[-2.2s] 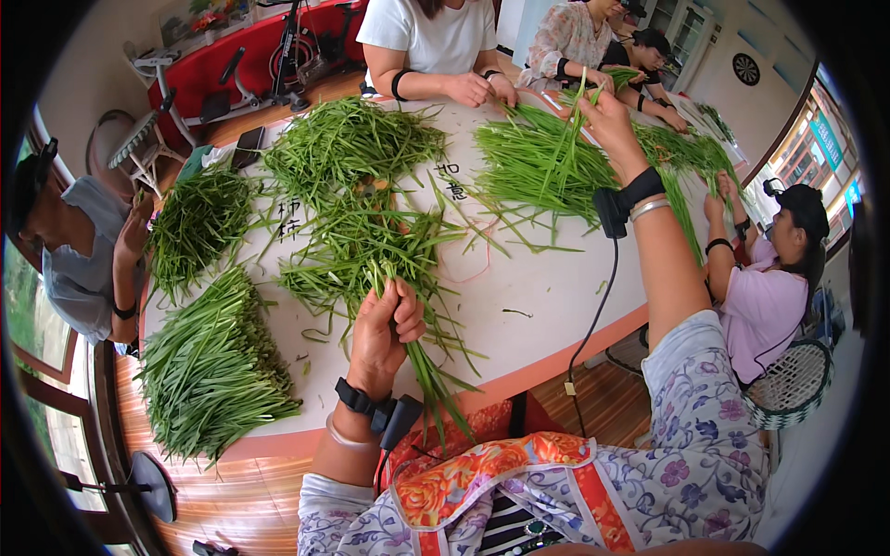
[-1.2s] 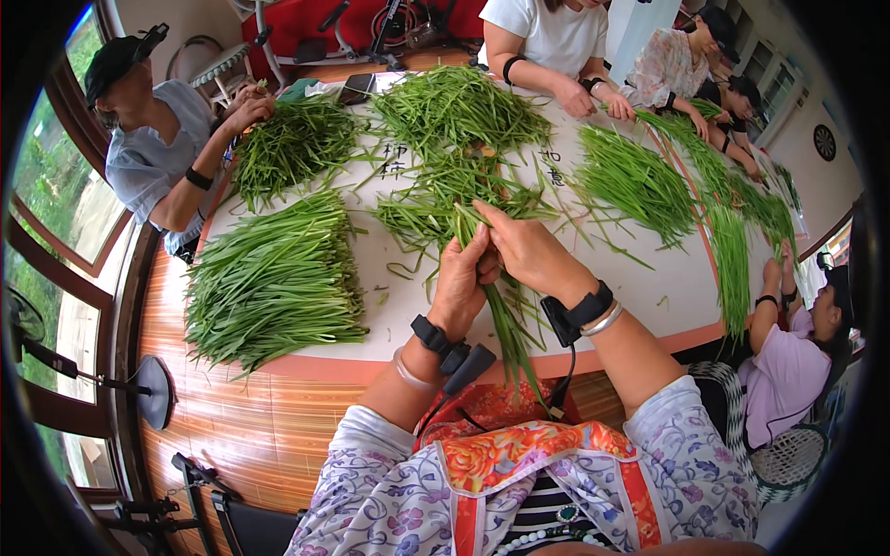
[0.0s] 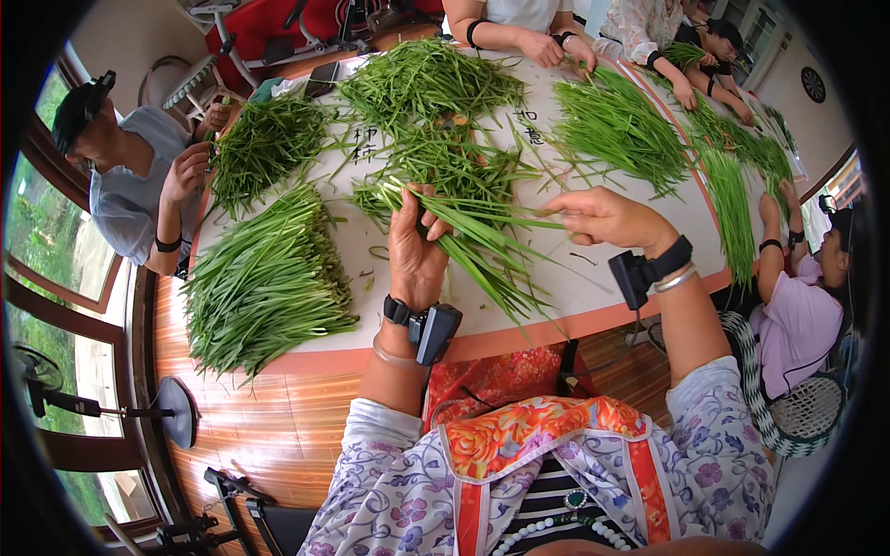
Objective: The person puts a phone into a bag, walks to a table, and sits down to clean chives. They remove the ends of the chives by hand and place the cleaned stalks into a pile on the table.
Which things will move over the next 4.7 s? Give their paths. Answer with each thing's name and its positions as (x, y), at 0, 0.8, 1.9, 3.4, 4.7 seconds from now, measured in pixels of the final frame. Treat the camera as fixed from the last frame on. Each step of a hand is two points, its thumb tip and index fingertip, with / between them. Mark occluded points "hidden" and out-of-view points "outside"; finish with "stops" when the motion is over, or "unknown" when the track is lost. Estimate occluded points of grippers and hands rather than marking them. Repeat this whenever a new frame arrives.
bunch of green chives: (462, 236) (492, 258) (491, 274) (484, 284) (482, 267)
left hand: (399, 186)/(413, 185) (470, 202)/(480, 212) (505, 227)/(505, 251) (493, 216)/(498, 233) (477, 203)/(488, 203)
right hand: (562, 220)/(536, 209) (526, 154)/(515, 141) (507, 195)/(505, 192) (481, 206)/(474, 206) (579, 147)/(584, 144)

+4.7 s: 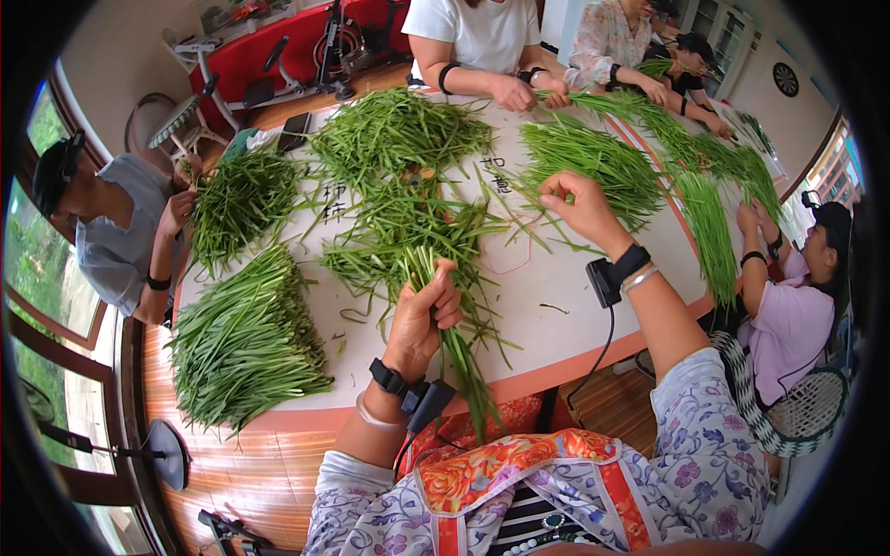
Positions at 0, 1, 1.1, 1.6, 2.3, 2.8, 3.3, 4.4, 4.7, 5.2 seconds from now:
left hand: (439, 266)/(451, 264) (446, 264)/(455, 278) (450, 263)/(459, 277) (461, 276)/(459, 281) (453, 273)/(463, 279) (454, 273)/(462, 280) (445, 268)/(459, 269) (446, 264)/(455, 269) (464, 274)/(471, 285) (460, 278)/(467, 291)
right hand: (544, 195)/(549, 190) (505, 264)/(507, 264) (494, 258)/(494, 255) (449, 269)/(447, 262) (521, 147)/(522, 134) (560, 199)/(552, 198) (553, 168)/(547, 171) (458, 258)/(454, 240) (476, 256)/(467, 249) (480, 259)/(489, 257)

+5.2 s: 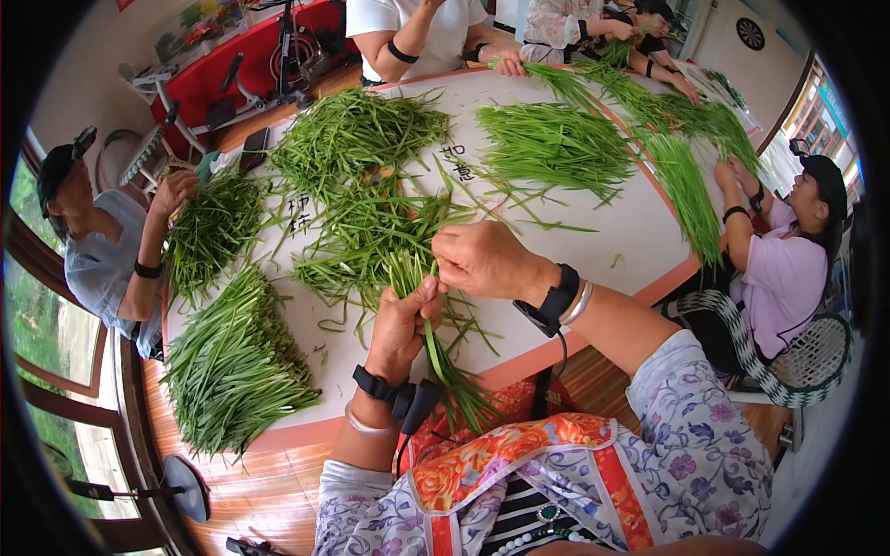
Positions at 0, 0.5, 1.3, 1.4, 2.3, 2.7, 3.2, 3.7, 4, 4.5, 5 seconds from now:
bunch of green chives: (430, 334) (428, 332) (428, 325) (428, 323) (424, 324) (428, 322) (423, 348) (415, 404) (403, 415) (370, 434) (378, 419)
few chive stalks: hidden hidden (552, 160) (549, 160) (527, 188) (460, 296) hidden hidden hidden hidden hidden
left hand: (431, 273)/(441, 285) (416, 273)/(433, 279) (418, 274)/(427, 285) (417, 273)/(428, 282) (408, 267)/(420, 264) (408, 263)/(422, 245) (414, 294)/(429, 296) (436, 356)/(444, 368) (424, 377)/(435, 390) (364, 374)/(383, 392) (377, 353)/(397, 362)
right hand: (449, 252)/(458, 249) (432, 232)/(426, 221) (540, 170)/(540, 165) (541, 171)/(540, 167) (506, 166)/(507, 173) (444, 274)/(437, 283) (449, 316)/(452, 317) (461, 329)/(428, 311) (453, 344)/(452, 338) (415, 329)/(417, 325) (398, 313)/(394, 300)

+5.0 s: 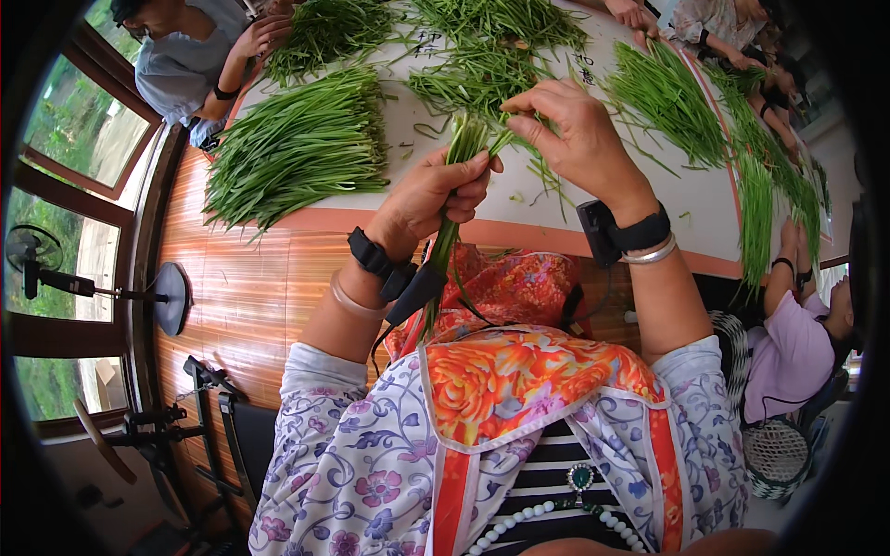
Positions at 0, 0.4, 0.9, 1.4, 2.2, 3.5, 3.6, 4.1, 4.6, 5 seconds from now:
bunch of green chives: (449, 215) (456, 203) (462, 213) (465, 190) (526, 223) (535, 215) (535, 216) (535, 194) (525, 195) (518, 199)
left hand: (484, 148)/(496, 167) (499, 166)/(502, 179) (495, 167)/(498, 182) (463, 108)/(479, 119) (550, 158)/(554, 183) (552, 161)/(563, 170) (552, 163)/(566, 170) (528, 137)/(542, 143) (533, 135)/(538, 147) (531, 153)/(530, 164)
right hand: (523, 119)/(524, 108) (523, 145)/(527, 145) (541, 116)/(545, 113) (559, 95)/(560, 93) (521, 111)/(491, 129) (614, 178)/(617, 182) (592, 192)/(596, 193) (559, 205)/(567, 208) (608, 163)/(610, 164) (642, 108)/(642, 106)

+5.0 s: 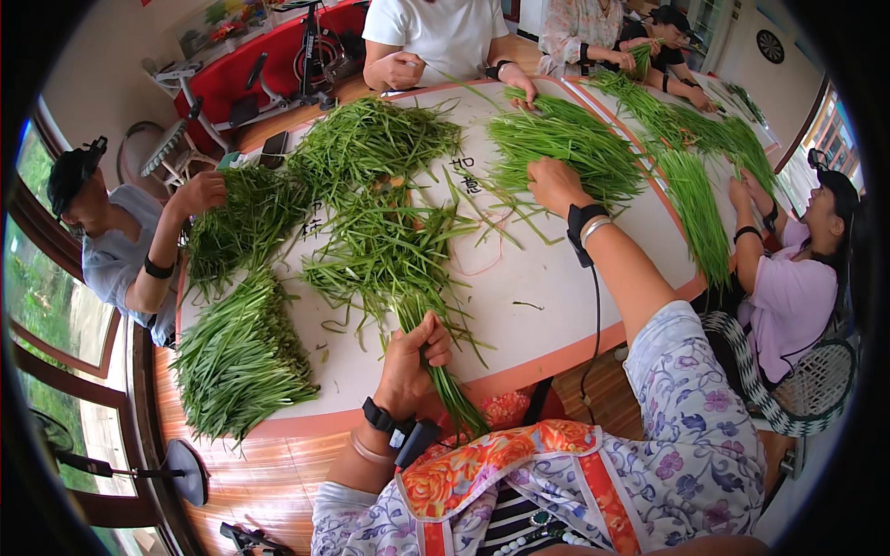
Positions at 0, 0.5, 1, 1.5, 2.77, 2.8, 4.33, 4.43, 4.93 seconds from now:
bunch of green chives: (432, 361) (434, 359) (434, 359) (429, 339) (394, 362) (394, 363) (361, 375) stops
few chive stalks: (549, 167) (551, 157) (564, 129) (513, 234) (430, 342) (430, 344) hidden hidden hidden
left hand: (430, 311)/(433, 323) (432, 310)/(436, 322) (433, 308)/(437, 320) (414, 289)/(423, 276) (367, 307)/(374, 306) (364, 306)/(372, 305) (277, 320)/(286, 318) (281, 319)/(291, 315) (287, 316)/(297, 316)
right hand: (536, 182)/(535, 179) (534, 171)/(537, 164) (553, 103)/(549, 96) (493, 209)/(495, 215) (393, 316)/(403, 314) (391, 317)/(401, 315) (406, 309)/(405, 323) (405, 317)/(409, 322) (400, 330)/(397, 332)

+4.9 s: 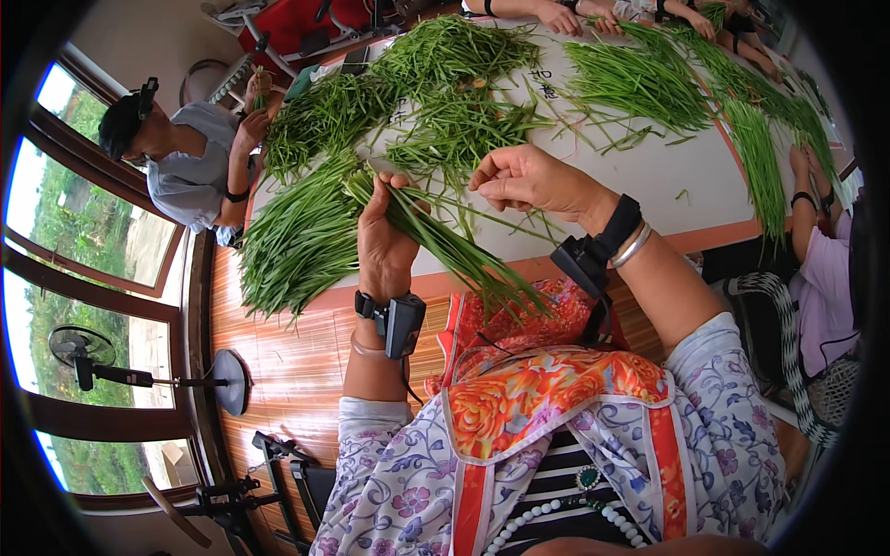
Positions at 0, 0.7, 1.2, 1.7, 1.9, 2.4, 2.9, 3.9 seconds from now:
bunch of green chives: (434, 236) (424, 247) (419, 232) (438, 261) (434, 265) (419, 273) (430, 266) (473, 244)
left hand: (371, 174)/(382, 173) (341, 171)/(345, 178) (355, 173)/(360, 175) (396, 183)/(413, 179) (398, 193)/(424, 181) (394, 209)/(428, 197) (430, 212)/(458, 201) (473, 184)/(479, 197)
right hand: (482, 183)/(478, 189) (472, 210)/(469, 207) (472, 221)/(480, 222) (481, 141)/(494, 147) (471, 97)/(486, 105) (439, 40)/(442, 48) (434, 194)/(437, 185) (626, 101)/(626, 102)

